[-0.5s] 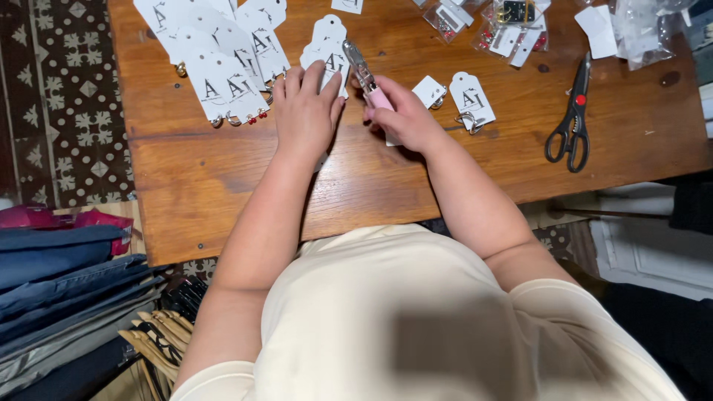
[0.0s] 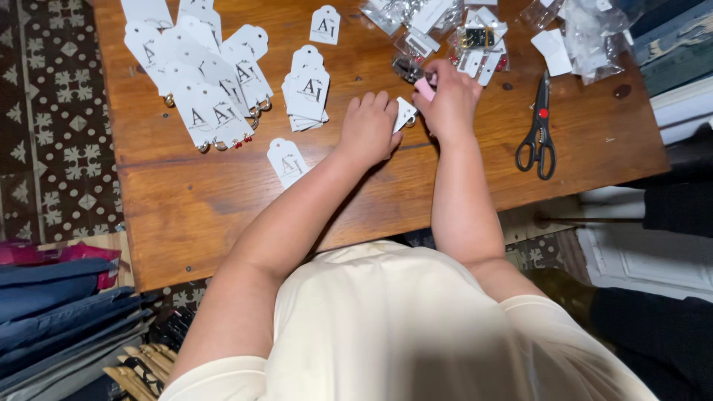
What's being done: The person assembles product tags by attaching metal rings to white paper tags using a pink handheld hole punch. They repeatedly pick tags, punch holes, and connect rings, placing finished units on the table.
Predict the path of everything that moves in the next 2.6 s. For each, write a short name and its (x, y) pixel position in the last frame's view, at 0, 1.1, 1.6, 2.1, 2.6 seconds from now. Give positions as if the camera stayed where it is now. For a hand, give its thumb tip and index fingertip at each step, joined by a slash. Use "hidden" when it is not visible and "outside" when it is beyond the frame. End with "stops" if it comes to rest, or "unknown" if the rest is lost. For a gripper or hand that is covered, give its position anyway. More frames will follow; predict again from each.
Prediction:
white rectangular earring card: (403, 113) (366, 118) (362, 123) (367, 131) (344, 145)
left hand: (401, 134)/(390, 110) (356, 118)/(368, 105) (360, 118)/(357, 100) (359, 116)/(355, 115) (324, 143)/(330, 146)
right hand: (414, 94)/(426, 74) (371, 97)/(371, 99) (369, 105)/(363, 99) (364, 111)/(364, 101) (361, 120)/(355, 113)

